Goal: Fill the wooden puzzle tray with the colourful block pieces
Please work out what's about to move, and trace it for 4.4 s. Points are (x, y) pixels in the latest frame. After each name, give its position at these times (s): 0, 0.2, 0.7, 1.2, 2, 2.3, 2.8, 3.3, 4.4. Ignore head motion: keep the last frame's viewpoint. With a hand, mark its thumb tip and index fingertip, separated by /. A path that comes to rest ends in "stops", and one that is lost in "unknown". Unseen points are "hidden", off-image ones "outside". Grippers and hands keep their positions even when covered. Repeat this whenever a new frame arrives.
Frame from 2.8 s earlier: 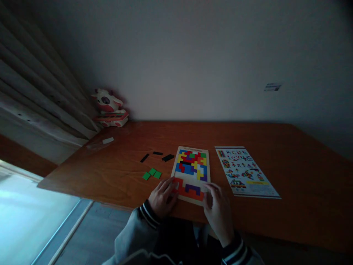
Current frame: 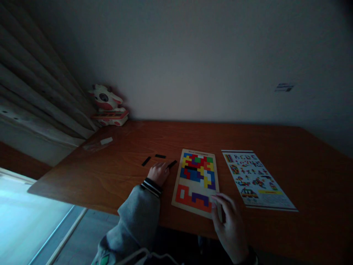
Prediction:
black bar piece: (169, 166) (169, 166) (173, 172) (190, 184) stops
left hand: (166, 168)/(170, 164) (166, 169)/(171, 165) (174, 173)/(178, 169) (189, 190)/(192, 184) (192, 202)/(196, 195) (192, 205)/(195, 200) (193, 207)/(195, 202) (192, 206)/(194, 202) (177, 198)/(182, 195)
right hand: (214, 206)/(212, 198) (214, 206)/(212, 198) (214, 206)/(212, 198) (215, 205)/(213, 199) (212, 206)/(210, 198) (208, 207)/(206, 197) (205, 207)/(205, 196) (204, 206)/(204, 195) (196, 204)/(196, 193)

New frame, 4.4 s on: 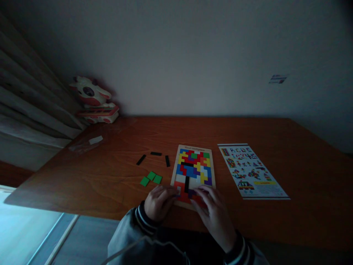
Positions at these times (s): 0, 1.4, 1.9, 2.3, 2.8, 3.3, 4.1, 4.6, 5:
purple block piece: (194, 193) (191, 201) (185, 195) (186, 197) (188, 201) (189, 202) (190, 204) (161, 179) (162, 178)
orange L-shaped piece: hidden hidden hidden (203, 203) (203, 202) (206, 202) (213, 206) (213, 202) (213, 201)
left hand: (176, 198)/(180, 194) (186, 208)/(191, 204) (184, 198)/(187, 195) (185, 200)/(189, 198) (188, 204)/(192, 205) (188, 204)/(191, 203) (191, 206)/(194, 205) (159, 178)/(160, 175) (191, 188)/(189, 184)
right hand: (195, 201)/(194, 191) (195, 204)/(190, 198) (201, 214)/(193, 200) (206, 210)/(203, 197) (205, 205)/(206, 205) (207, 203)/(200, 202) (218, 208)/(209, 198) (218, 204)/(213, 197) (219, 203)/(214, 195)

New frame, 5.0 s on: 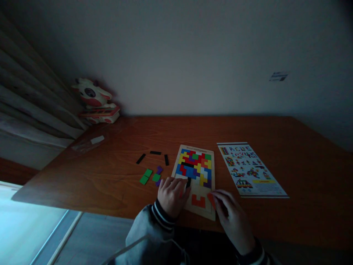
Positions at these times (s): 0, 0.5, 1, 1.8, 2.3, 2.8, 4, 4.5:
black bar piece: (189, 183) (192, 185) (163, 173) stops
left hand: (188, 186)/(187, 182) (191, 186)/(193, 184) (164, 174)/(162, 171) (199, 200)/(202, 195) (203, 200)/(204, 188) (198, 193)/(200, 187) (194, 192)/(196, 192) (202, 212)/(205, 204)

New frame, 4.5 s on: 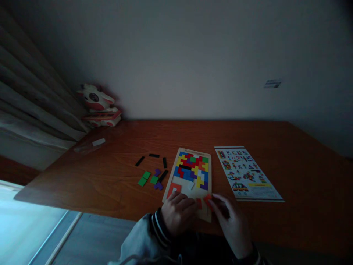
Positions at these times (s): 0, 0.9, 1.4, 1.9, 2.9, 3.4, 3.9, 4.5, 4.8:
orange L-shaped piece: (208, 200) (209, 199) (203, 197) (197, 204) hidden hidden (186, 201) stops
orange angled block piece: (197, 204) (191, 202) (188, 197) (187, 198) (184, 194) (182, 194) (176, 195) stops
left hand: (198, 213)/(201, 206) (193, 221)/(196, 206) (189, 223)/(192, 205) (190, 223)/(192, 208) (184, 217)/(186, 203) (181, 214)/(185, 204) (179, 210)/(183, 204) stops
right hand: (213, 203)/(213, 196) (218, 205)/(211, 199) (212, 200)/(210, 195) (199, 196)/(198, 191) (196, 215)/(189, 200) (194, 214)/(186, 204) (196, 201)/(191, 192) (192, 187)/(190, 183) (192, 186)/(189, 181)

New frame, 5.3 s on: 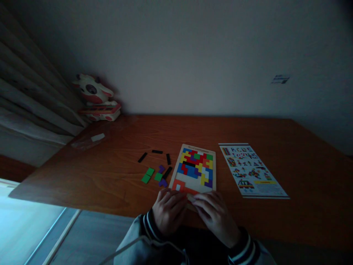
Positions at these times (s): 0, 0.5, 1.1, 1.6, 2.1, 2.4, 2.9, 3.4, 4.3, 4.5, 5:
green square piece: (150, 172) (150, 172) (150, 172) (150, 172) (150, 172) (150, 172) (162, 179) (180, 179) (177, 177) stops
green square piece: (146, 179) (146, 179) (146, 179) (146, 179) (146, 179) (146, 179) (146, 179) (146, 179) (146, 179) (156, 175) (153, 173)
left hand: (185, 207)/(190, 202) (185, 207)/(190, 202) (186, 207)/(189, 198) (186, 207)/(189, 194) (177, 199)/(180, 189) (149, 180)/(150, 172) (165, 180)/(166, 175) (184, 184)/(185, 178) (150, 178)/(150, 172) (153, 177)/(153, 172) (151, 177)/(152, 175)
right hand: (197, 205)/(193, 204) (197, 206)/(189, 197) (198, 204)/(191, 191) (197, 205)/(189, 197) (196, 208)/(187, 199) (199, 205)/(194, 194) stops

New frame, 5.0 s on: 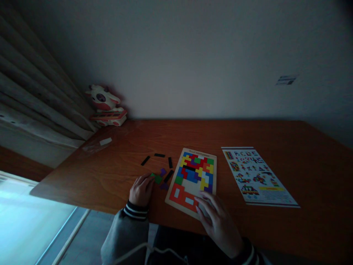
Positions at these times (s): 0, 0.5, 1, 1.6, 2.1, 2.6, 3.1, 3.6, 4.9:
orange L-shaped piece: (194, 205) (190, 199) (187, 194) (188, 191) (188, 194) (191, 199) stops
green square piece: (154, 176) (152, 178) (152, 178) (152, 178) (152, 178) (152, 178) (154, 179) (156, 178) (185, 183)
left hand: (153, 180)/(155, 178) (177, 203)/(182, 194) (180, 203)/(185, 195) (178, 202)/(186, 195) (179, 202)/(185, 194) (178, 200)/(183, 196) (153, 183)/(154, 177) (156, 181)/(156, 176) (186, 194)/(187, 182)
right hand: (201, 209)/(195, 199) (192, 215)/(181, 203) (187, 216)/(184, 196) (182, 212)/(185, 191) (193, 212)/(186, 199) (192, 213)/(186, 200) (193, 212)/(189, 198) (196, 210)/(192, 199) (204, 214)/(200, 206)

